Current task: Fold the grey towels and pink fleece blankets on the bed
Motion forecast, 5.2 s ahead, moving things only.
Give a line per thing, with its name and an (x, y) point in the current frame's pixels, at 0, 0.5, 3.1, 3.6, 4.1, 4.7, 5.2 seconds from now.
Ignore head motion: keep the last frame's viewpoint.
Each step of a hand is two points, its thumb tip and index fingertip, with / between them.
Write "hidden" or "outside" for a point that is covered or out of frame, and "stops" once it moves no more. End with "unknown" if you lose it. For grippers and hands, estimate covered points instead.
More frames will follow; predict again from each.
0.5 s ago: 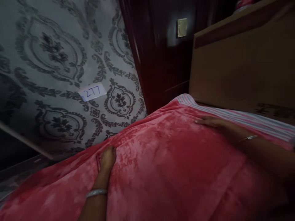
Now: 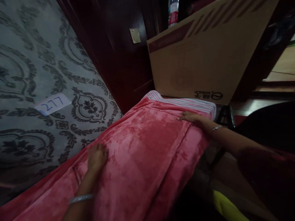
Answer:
small pink fleece blanket: (122, 160) (122, 160) (126, 186) (120, 207) outside (103, 217) (102, 218)
left hand: (106, 149)/(105, 146) (139, 156)/(137, 144) (142, 197)/(135, 177) (100, 196)/(100, 197) unknown
right hand: (176, 118)/(177, 117) (179, 118)/(178, 117) (171, 117)/(168, 113) (138, 192)/(125, 192) (155, 194)/(139, 190) outside outside

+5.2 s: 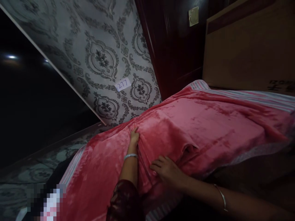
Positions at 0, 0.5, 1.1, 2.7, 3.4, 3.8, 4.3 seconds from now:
left hand: (141, 132)/(137, 125) (148, 150)/(139, 137) (148, 155)/(141, 139) (136, 123)/(134, 124) (136, 126)/(137, 123) (136, 128)/(136, 124) (136, 127)/(135, 125)
right hand: (154, 171)/(150, 170) (159, 171)/(152, 159) (199, 146)/(189, 131) unknown

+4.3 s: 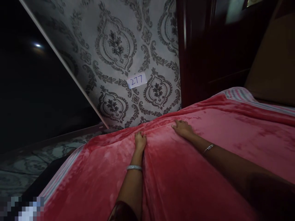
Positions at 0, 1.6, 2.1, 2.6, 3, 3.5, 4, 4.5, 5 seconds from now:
small pink fleece blanket: (152, 172) (158, 189) (158, 186) (155, 188) (152, 196) (153, 193) (146, 207) (148, 192) (147, 199)
left hand: (145, 135)/(144, 133) (164, 192)/(153, 166) (160, 209)/(165, 190) outside/(182, 202) outside outside outside outside outside
right hand: (173, 125)/(174, 121) (225, 165)/(219, 151) (228, 178)/(217, 155) outside/(201, 199) outside/(201, 198) outside/(202, 196) (167, 189)/(157, 171) (145, 187)/(139, 172) (140, 188)/(137, 169)

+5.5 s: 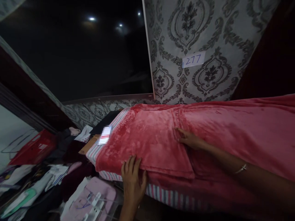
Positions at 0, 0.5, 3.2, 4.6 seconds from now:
small pink fleece blanket: (182, 141) (184, 141) (168, 141) (176, 143)
left hand: (142, 169)/(141, 158) (166, 173)/(165, 157) (121, 161)/(120, 147) (169, 168)/(178, 159)
right hand: (177, 140)/(173, 128) (178, 144)/(172, 132) (147, 118)/(148, 114) unknown

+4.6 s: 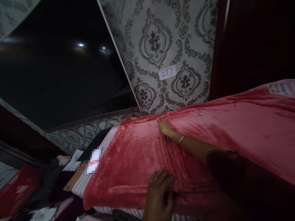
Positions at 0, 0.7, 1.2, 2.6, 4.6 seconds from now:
small pink fleece blanket: (166, 157) (166, 156) (168, 155) (174, 151) (138, 162)
left hand: (163, 188)/(170, 175) (167, 169)/(166, 153) (168, 166)/(166, 154) (204, 171)/(195, 154) (151, 184)/(149, 186)

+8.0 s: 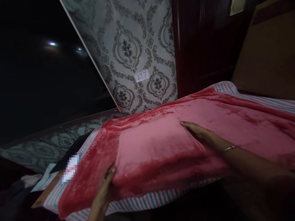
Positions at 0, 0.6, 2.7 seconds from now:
left hand: (116, 167)/(116, 165) (121, 160)/(119, 160) (120, 135)/(121, 134)
right hand: (179, 126)/(178, 128) (198, 141)/(198, 144) (168, 116)/(173, 118)

